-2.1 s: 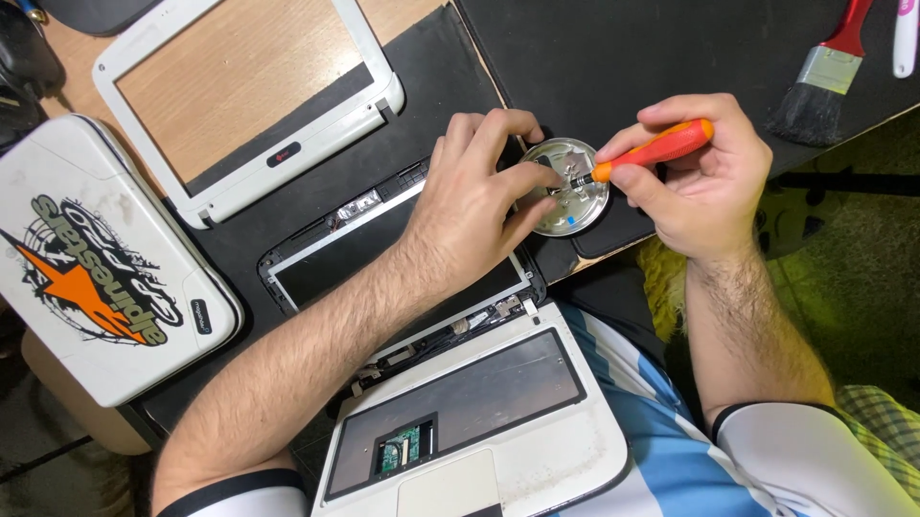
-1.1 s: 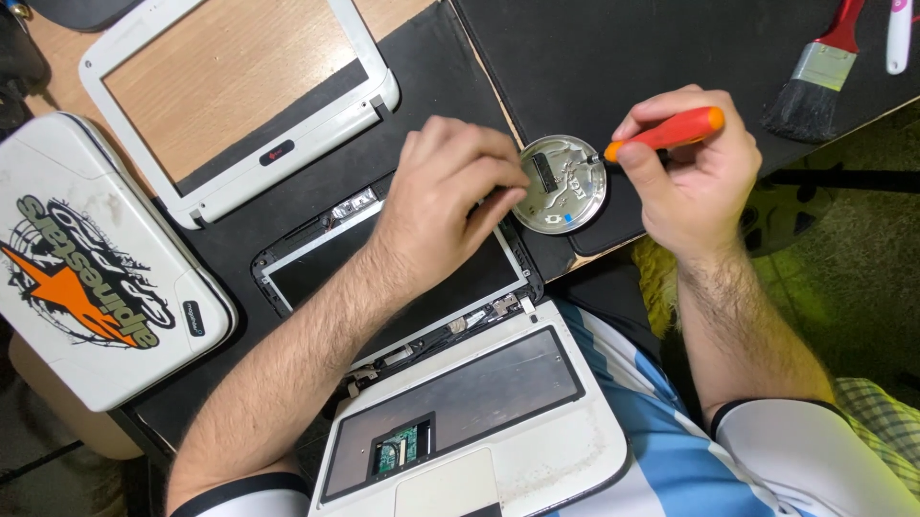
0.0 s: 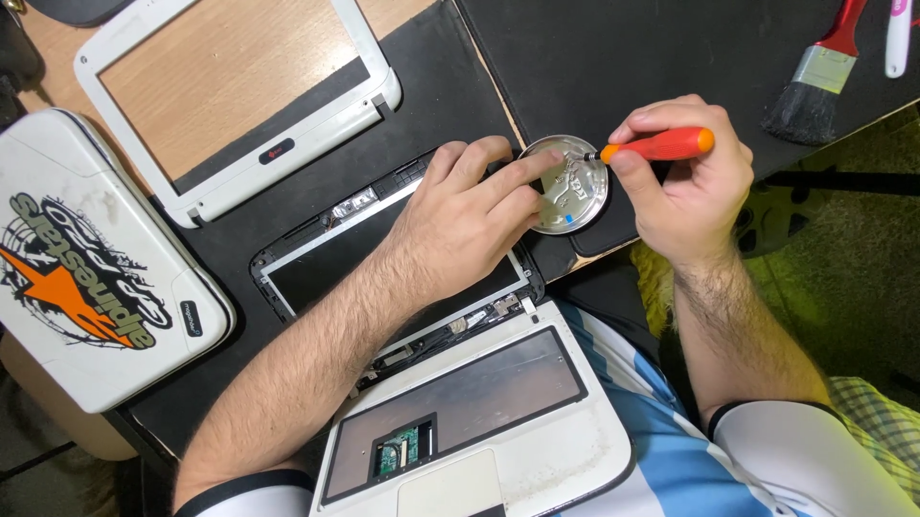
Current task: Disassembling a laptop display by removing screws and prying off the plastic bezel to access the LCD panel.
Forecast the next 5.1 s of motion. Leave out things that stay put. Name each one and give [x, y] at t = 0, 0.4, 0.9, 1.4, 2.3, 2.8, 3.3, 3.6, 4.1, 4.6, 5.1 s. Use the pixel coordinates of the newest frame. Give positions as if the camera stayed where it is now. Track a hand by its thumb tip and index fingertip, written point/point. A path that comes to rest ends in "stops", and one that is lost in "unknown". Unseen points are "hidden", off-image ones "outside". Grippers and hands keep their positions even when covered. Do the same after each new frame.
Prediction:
red and orange screwdriver: [651, 148] [648, 159] [645, 166] [660, 149] [670, 156] [669, 148] [669, 151] [696, 156] [640, 176] [600, 207] [589, 232]
left hand: [540, 202]/[522, 210] [538, 210]/[528, 210] [541, 213]/[525, 211] [544, 209]/[532, 205] [569, 188]/[560, 179] [554, 173]/[543, 173] [542, 156]/[542, 159] [530, 148]/[539, 142] [453, 216]/[469, 213] [468, 230]/[473, 212] [472, 227]/[465, 209]
right hand: [611, 147]/[638, 124] [609, 161]/[634, 136] [606, 165]/[631, 143] [628, 157]/[657, 121] [657, 161]/[675, 129] [650, 147]/[671, 123] [631, 164]/[648, 136] [672, 165]/[688, 140] [599, 188]/[647, 148] [551, 210]/[582, 204] [552, 245]/[591, 219]

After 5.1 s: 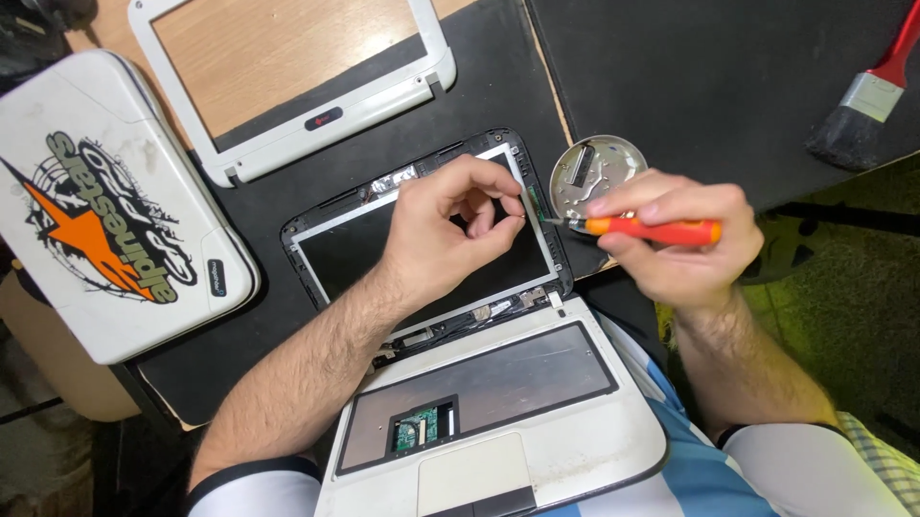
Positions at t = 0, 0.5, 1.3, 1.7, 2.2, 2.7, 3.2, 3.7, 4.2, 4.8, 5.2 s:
red and orange screwdriver: [640, 228] [623, 234] [648, 255] [633, 261] [629, 263] [575, 275] [575, 277] [566, 273] stops
left hand: [517, 214]/[515, 194] [524, 220]/[515, 199] [527, 264]/[533, 264] [532, 272]/[532, 273] [538, 280]/[540, 275] [528, 273]/[552, 270] [532, 272]/[545, 268] stops
right hand: [598, 238]/[645, 215] [586, 240]/[630, 224] [618, 253]/[661, 235] [599, 256]/[637, 242] [589, 259]/[626, 250] [584, 296]/[577, 282] [562, 304]/[638, 307] [615, 269]/[615, 293] [570, 279]/[626, 293] [630, 274]/[623, 295] [625, 278]/[623, 300]

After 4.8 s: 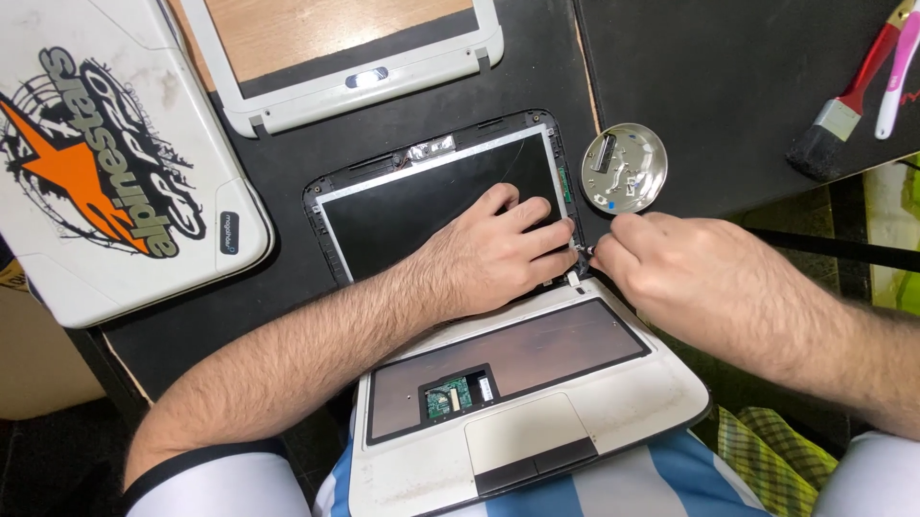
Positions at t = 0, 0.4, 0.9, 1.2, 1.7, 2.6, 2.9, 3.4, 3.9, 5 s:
red and orange screwdriver: [589, 251] [589, 251] [588, 252] [584, 250] [687, 244] [726, 157] [708, 160] [705, 161] [733, 151] [460, 140]
left hand: [558, 245]/[570, 252] [557, 244]/[569, 252] [559, 247]/[569, 251] [558, 243]/[568, 251] [552, 252]/[583, 246] [554, 256]/[579, 250] [553, 251]/[578, 250] [550, 252]/[578, 249] [548, 253]/[576, 250] [331, 262]/[320, 254]
right hand: [644, 257]/[638, 276] [639, 261]/[638, 281] [613, 262]/[637, 281] [631, 268]/[632, 284] [667, 257]/[682, 235] [713, 140]/[729, 139] [693, 144]/[715, 141] [689, 143]/[710, 142] [732, 134]/[738, 135] [441, 172]/[440, 139]

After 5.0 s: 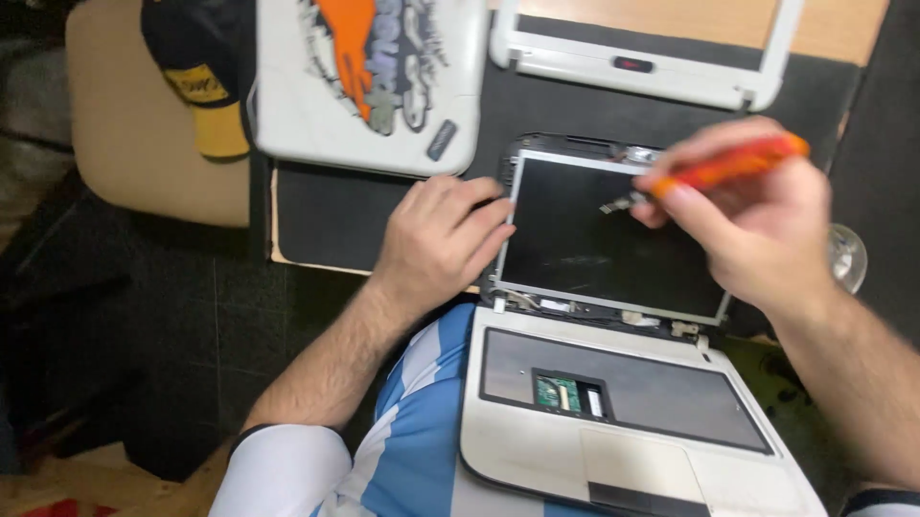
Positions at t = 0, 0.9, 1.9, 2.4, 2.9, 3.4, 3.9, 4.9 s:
red and orange screwdriver: [707, 171] [566, 103] [564, 107] [569, 109] [558, 125] [502, 163] [506, 161] [514, 160]
left hand: [511, 218]/[506, 207] [500, 202]/[506, 189] [509, 212]/[510, 187] [511, 214]/[508, 192] [506, 212]/[509, 190] [504, 216]/[503, 192] [505, 220]/[499, 203] [514, 226]/[508, 193]
right hand: [664, 190]/[687, 161] [532, 118]/[560, 106] [531, 121]/[558, 109] [532, 126]/[558, 113] [524, 143]/[536, 129] [519, 156]/[533, 155] [510, 163]/[554, 163] [527, 169]/[555, 152]

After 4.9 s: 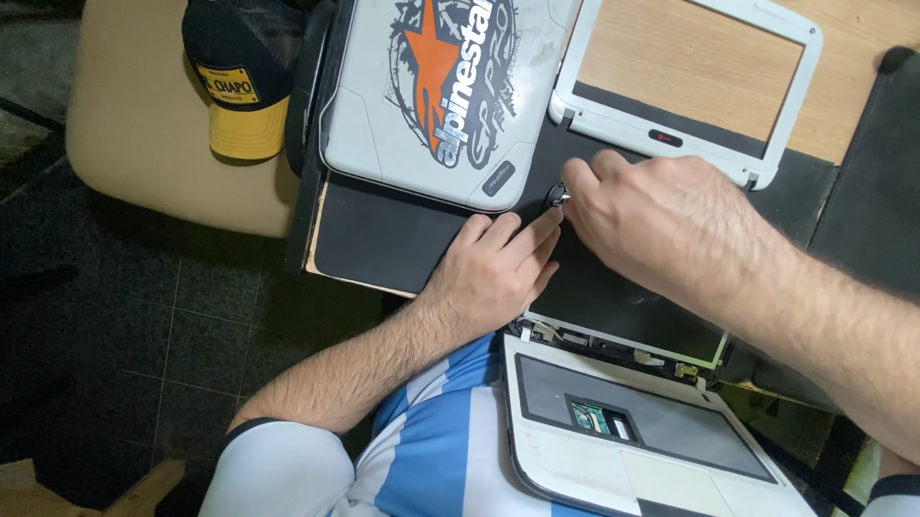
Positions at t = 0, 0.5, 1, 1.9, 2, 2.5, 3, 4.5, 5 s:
red and orange screwdriver: [565, 198] [558, 202] [558, 201] [557, 203] [559, 202] [780, 215] [918, 360] [903, 331] [898, 343]
round metal screw dish: [809, 310] [809, 310] [809, 310] [809, 310] [809, 310] [809, 310] [793, 323] [871, 259] [871, 259]
white screen bezel: [689, 69] [689, 69] [689, 69] [689, 69] [689, 69] [689, 69] [689, 69] [717, 102] [700, 203]
left hand: [554, 258]/[553, 227] [556, 260]/[552, 224] [555, 260]/[555, 225] [556, 263]/[550, 227] [556, 263]/[550, 228] [552, 258]/[560, 231] [552, 248]/[566, 229] [613, 197]/[637, 165] [610, 290]/[624, 268]
right hand: [578, 208]/[604, 196] [603, 215]/[591, 205] [599, 215]/[592, 203] [595, 216]/[587, 204] [585, 209]/[588, 203] [732, 230]/[737, 215] [752, 367]/[843, 326] [808, 329]/[831, 313] [777, 311]/[785, 296]

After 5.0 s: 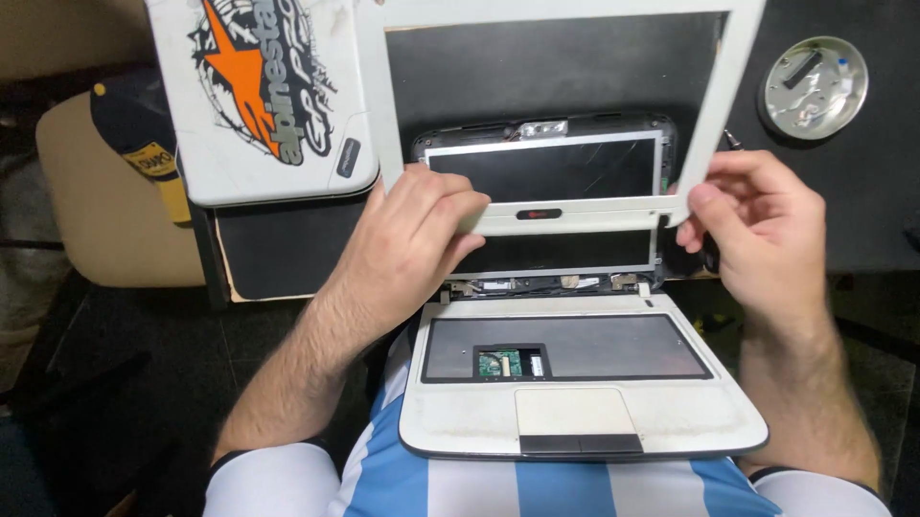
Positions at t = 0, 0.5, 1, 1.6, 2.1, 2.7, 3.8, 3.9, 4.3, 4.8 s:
white screen bezel: [553, 108] [571, 173] [560, 205] [545, 204] [558, 202] [567, 149] stops
white netbook laptop: [543, 294] [543, 294] [544, 300] [540, 295] [547, 302] [537, 250] stops
left hand: [482, 229]/[477, 204] [418, 263]/[415, 234] [429, 288]/[422, 264] [430, 285]/[419, 228] [422, 285]/[427, 246] [410, 234]/[417, 185] [474, 241]/[403, 173] [465, 246]/[414, 170] [436, 246]/[425, 205] [417, 238]/[428, 212]
right hand: [691, 189]/[696, 169] [686, 237]/[699, 232] [663, 270]/[681, 240] [654, 269]/[681, 199] [686, 277]/[687, 209] [673, 229]/[696, 144] [600, 242]/[732, 100] [602, 244]/[736, 98] [619, 236]/[779, 103] [666, 224]/[682, 172]

